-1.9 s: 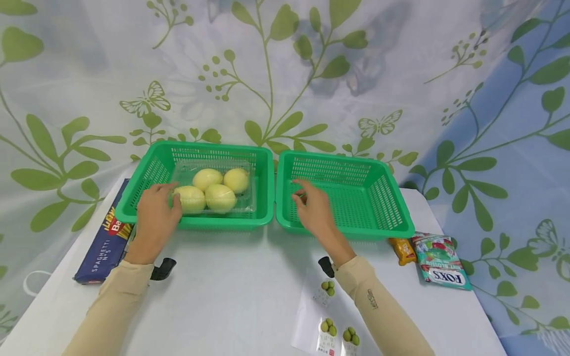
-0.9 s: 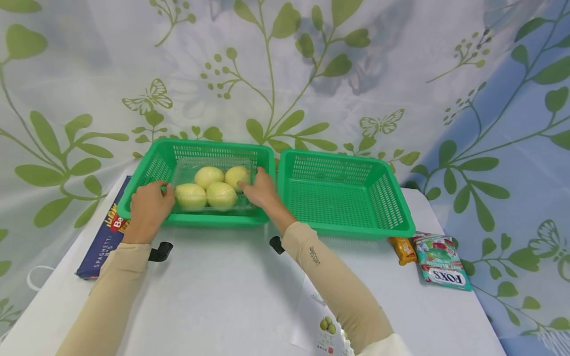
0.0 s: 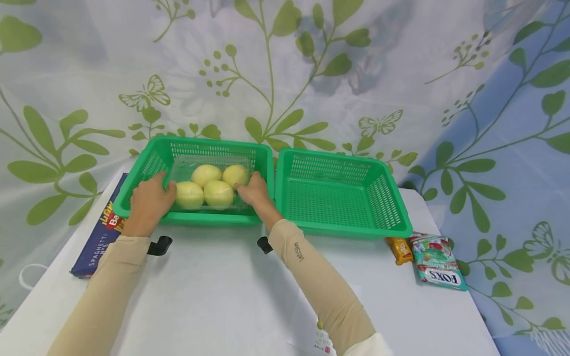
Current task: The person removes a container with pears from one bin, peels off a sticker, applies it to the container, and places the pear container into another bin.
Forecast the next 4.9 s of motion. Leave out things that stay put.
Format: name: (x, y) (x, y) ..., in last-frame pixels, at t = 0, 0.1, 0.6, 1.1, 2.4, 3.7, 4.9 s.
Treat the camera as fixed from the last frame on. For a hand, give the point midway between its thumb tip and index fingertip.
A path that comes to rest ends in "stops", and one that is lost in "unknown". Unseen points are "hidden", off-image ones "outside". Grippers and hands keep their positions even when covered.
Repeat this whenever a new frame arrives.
right hand: (247, 178) (248, 179) (248, 179) (250, 179) (250, 178) (260, 170) (270, 174)

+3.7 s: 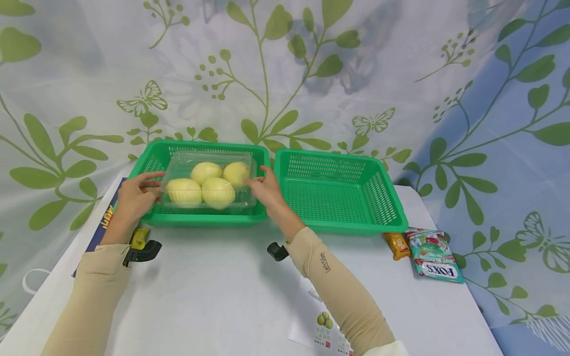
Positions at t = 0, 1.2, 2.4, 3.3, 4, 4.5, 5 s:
clear plastic container of pears: (209, 181) (214, 178) (218, 179) (221, 182) (226, 185) (227, 190) (229, 195)
left hand: (164, 181) (168, 174) (168, 175) (169, 173) (175, 181) (178, 186) (178, 191)
right hand: (257, 171) (266, 174) (273, 172) (277, 175) (284, 178) (286, 181) (289, 187)

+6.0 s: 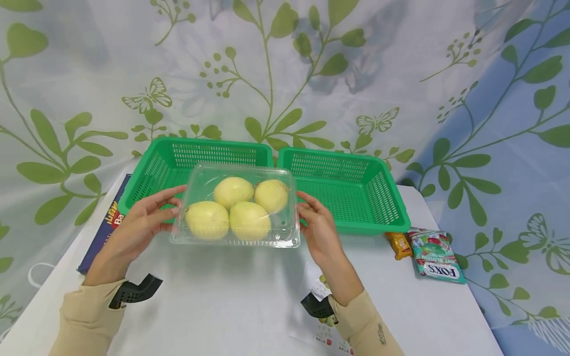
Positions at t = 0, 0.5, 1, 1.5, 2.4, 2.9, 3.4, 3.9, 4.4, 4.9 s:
clear plastic container of pears: (239, 205) (242, 210) (243, 211) (243, 217) (243, 227) (247, 233) (248, 243) (248, 251) (250, 258) (250, 265)
left hand: (187, 199) (192, 203) (192, 202) (191, 209) (191, 217) (193, 223) (194, 231) (196, 239) (197, 248) (199, 256)
right hand: (301, 198) (305, 204) (306, 205) (306, 209) (308, 218) (312, 225) (313, 234) (311, 241) (310, 248) (309, 254)

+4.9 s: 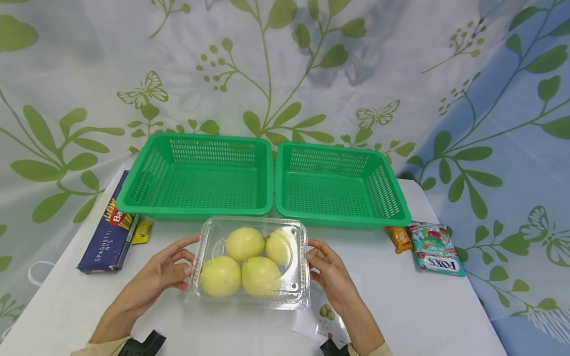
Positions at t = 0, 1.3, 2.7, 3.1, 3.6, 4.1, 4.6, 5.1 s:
right hand: (309, 250) (306, 255) (305, 253) (304, 252) (302, 249) (300, 245) stops

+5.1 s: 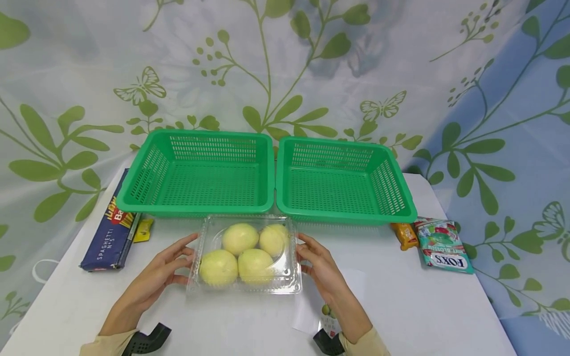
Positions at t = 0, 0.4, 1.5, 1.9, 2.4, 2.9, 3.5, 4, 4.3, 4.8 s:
right hand: (300, 240) (300, 239) (300, 239) (300, 239) (300, 239) (304, 243) (323, 245) (337, 247) (336, 251) (329, 258)

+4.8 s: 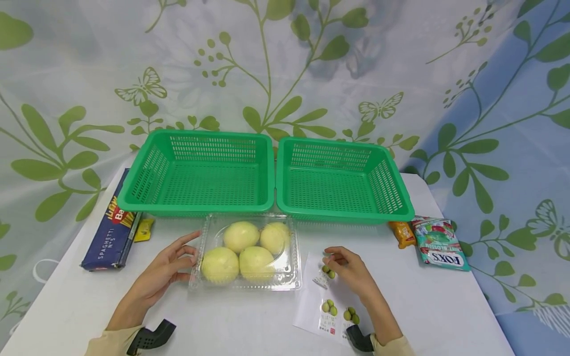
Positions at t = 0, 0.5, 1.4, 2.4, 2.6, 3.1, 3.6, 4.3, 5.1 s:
pear label sticker: (325, 275) (325, 275) (325, 275) (323, 275) (323, 275) (322, 277) (320, 277) (320, 271) (311, 262)
right hand: (329, 257) (327, 260) (330, 265) (330, 261) (329, 262) (327, 264) (327, 263) (324, 255) (316, 248)

